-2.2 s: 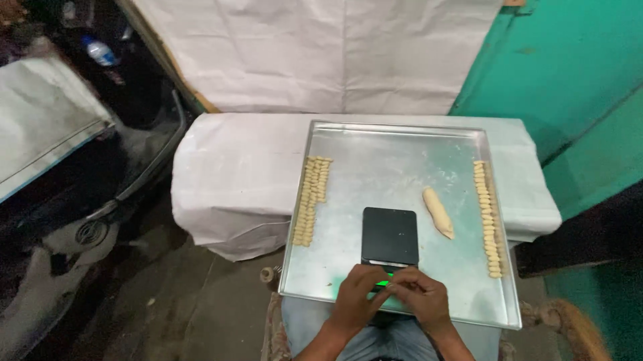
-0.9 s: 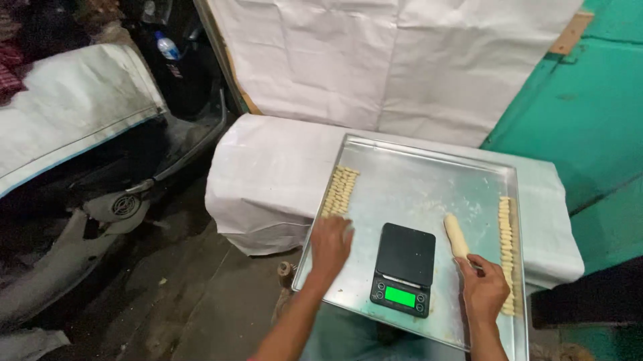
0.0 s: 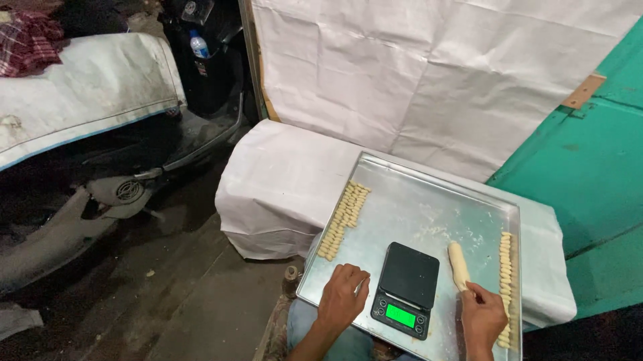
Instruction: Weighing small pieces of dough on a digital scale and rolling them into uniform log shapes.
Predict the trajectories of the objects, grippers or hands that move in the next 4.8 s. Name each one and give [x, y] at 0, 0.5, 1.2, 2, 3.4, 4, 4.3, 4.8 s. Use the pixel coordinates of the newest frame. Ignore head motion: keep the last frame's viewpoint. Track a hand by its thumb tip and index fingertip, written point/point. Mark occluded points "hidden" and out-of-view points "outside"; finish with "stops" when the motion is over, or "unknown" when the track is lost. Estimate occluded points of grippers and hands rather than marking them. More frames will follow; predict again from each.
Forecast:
small dough piece: hidden [473, 293] [433, 283] [424, 275] [428, 276] [386, 299] [383, 300] [379, 309]
left hand: [366, 281]/[367, 276] [366, 283]/[367, 277] [369, 277]/[372, 275] [369, 278]/[372, 276] [372, 279]/[375, 277] [382, 304]/[386, 297] [378, 305]/[381, 297] [376, 305]/[377, 302]
right hand: [468, 296]/[471, 289] [479, 300]/[478, 294] [430, 286]/[436, 277] [460, 292]/[471, 289] [424, 279]/[425, 275] [387, 308]/[385, 303] [386, 313]/[386, 308] [381, 315]/[380, 304]

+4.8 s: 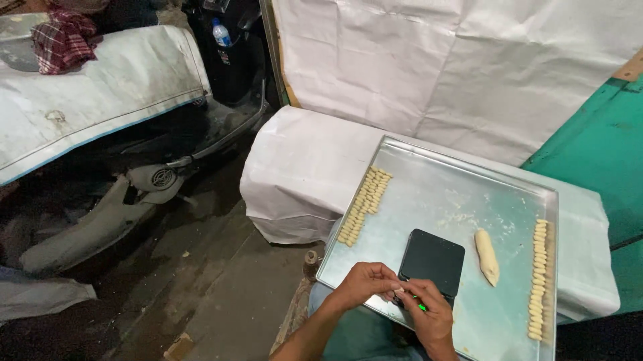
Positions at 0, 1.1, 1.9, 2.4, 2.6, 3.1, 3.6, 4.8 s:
small dough piece: [398, 291] [396, 295] [402, 293] hidden hidden hidden hidden [411, 261]
left hand: [395, 287]/[397, 284] [397, 298]/[398, 297] [399, 290]/[403, 295] [384, 267]/[407, 274] [406, 283]/[411, 257] [393, 277]/[413, 261] [403, 281]/[420, 254] [397, 266]/[405, 254]
right hand: [401, 297]/[400, 286] [395, 303]/[394, 289] [401, 295]/[402, 283] [394, 294]/[392, 265] [408, 283]/[412, 242] [398, 289]/[418, 249] [434, 287]/[446, 238] [411, 274]/[412, 260]

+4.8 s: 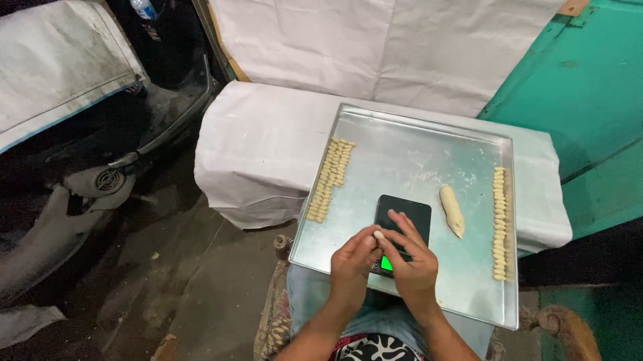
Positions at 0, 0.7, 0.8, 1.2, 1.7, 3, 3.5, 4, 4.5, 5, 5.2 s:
small dough piece: hidden hidden hidden hidden hidden [454, 248] [456, 248] [456, 241] [439, 232] [404, 222] [405, 222]
left hand: [366, 241]/[374, 227] [341, 192]/[342, 185] [342, 190]/[342, 186] [339, 189]/[339, 185] [342, 195]/[336, 186] [353, 241]/[353, 236] stops
right hand: [380, 246]/[380, 233] [462, 234]/[464, 227] [468, 236]/[470, 230] [464, 238]/[468, 232] [454, 235]/[469, 228] [457, 249]/[460, 245] [457, 254]/[461, 248] [456, 241]/[459, 236] [441, 233]/[445, 228] [415, 223]/[417, 213] [405, 231]/[409, 218]

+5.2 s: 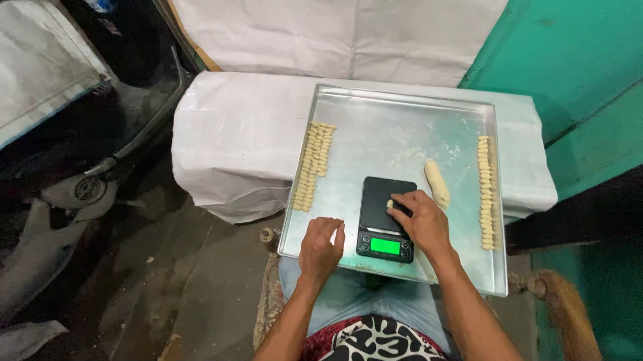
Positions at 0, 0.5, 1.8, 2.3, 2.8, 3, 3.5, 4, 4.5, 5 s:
small dough piece: [390, 204] [376, 218] [355, 249] [358, 254] [354, 258] hidden hidden hidden hidden hidden
left hand: [342, 225]/[342, 223] [352, 242]/[351, 222] [348, 253]/[356, 250] [347, 255]/[355, 256] [353, 258]/[359, 251] [352, 255]/[363, 247] [353, 243]/[368, 236] [356, 250]/[379, 240] [347, 246]/[368, 209] [360, 242]/[379, 218]
right hand: [391, 212]/[394, 200] [381, 223]/[378, 219] [360, 258]/[357, 246] [364, 259]/[358, 249] [359, 262]/[356, 251] [356, 262]/[356, 251] [355, 276]/[352, 219] [362, 239]/[386, 202] [360, 237]/[386, 205] [368, 247]/[389, 203]

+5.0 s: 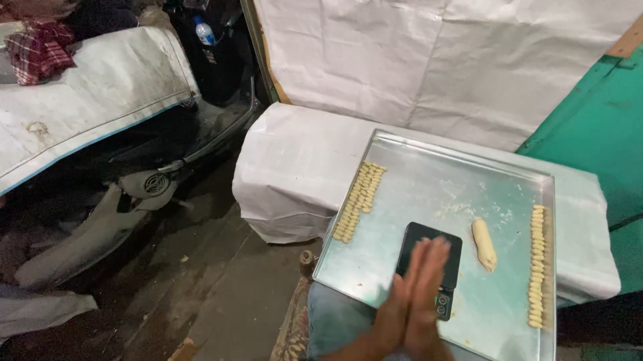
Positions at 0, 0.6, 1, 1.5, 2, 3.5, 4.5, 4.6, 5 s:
small dough piece: hidden [392, 269] [374, 213] hidden hidden hidden hidden hidden hidden
left hand: [402, 282]/[423, 263] [398, 270]/[402, 261] [370, 220]/[374, 207] [368, 215]/[369, 212] [367, 214]/[367, 208] [370, 276]/[373, 267] [378, 276]/[379, 265] stops
right hand: [413, 287]/[442, 248] [485, 275]/[499, 252] [491, 286]/[497, 272] [488, 287]/[493, 274] [488, 288]/[492, 277] [487, 255]/[493, 234] [488, 266]/[496, 260] [490, 268]/[495, 260] [484, 281]/[488, 276]

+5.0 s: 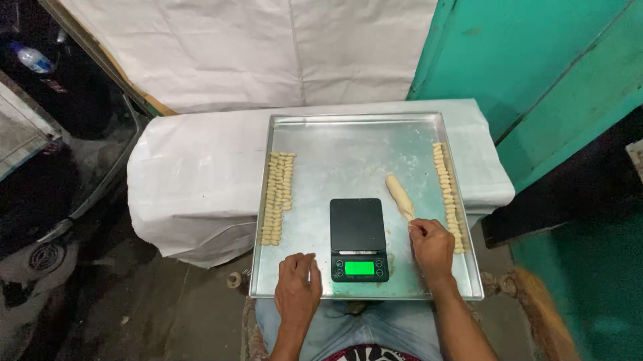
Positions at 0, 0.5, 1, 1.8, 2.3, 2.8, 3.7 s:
small dough piece: [411, 223] [374, 226] [365, 231] [343, 258] [338, 268] [346, 273] [348, 279]
left hand: [315, 265]/[313, 255] [317, 265]/[316, 255] [317, 267]/[316, 258] [337, 267]/[339, 260] [328, 280]/[338, 270] [338, 286]/[339, 278] [338, 285]/[345, 278]
right hand: [412, 230]/[414, 224] [378, 229]/[379, 224] [369, 230]/[373, 223] [350, 259]/[349, 256] [344, 272]/[341, 263] [354, 269]/[351, 268] [353, 286]/[346, 274]

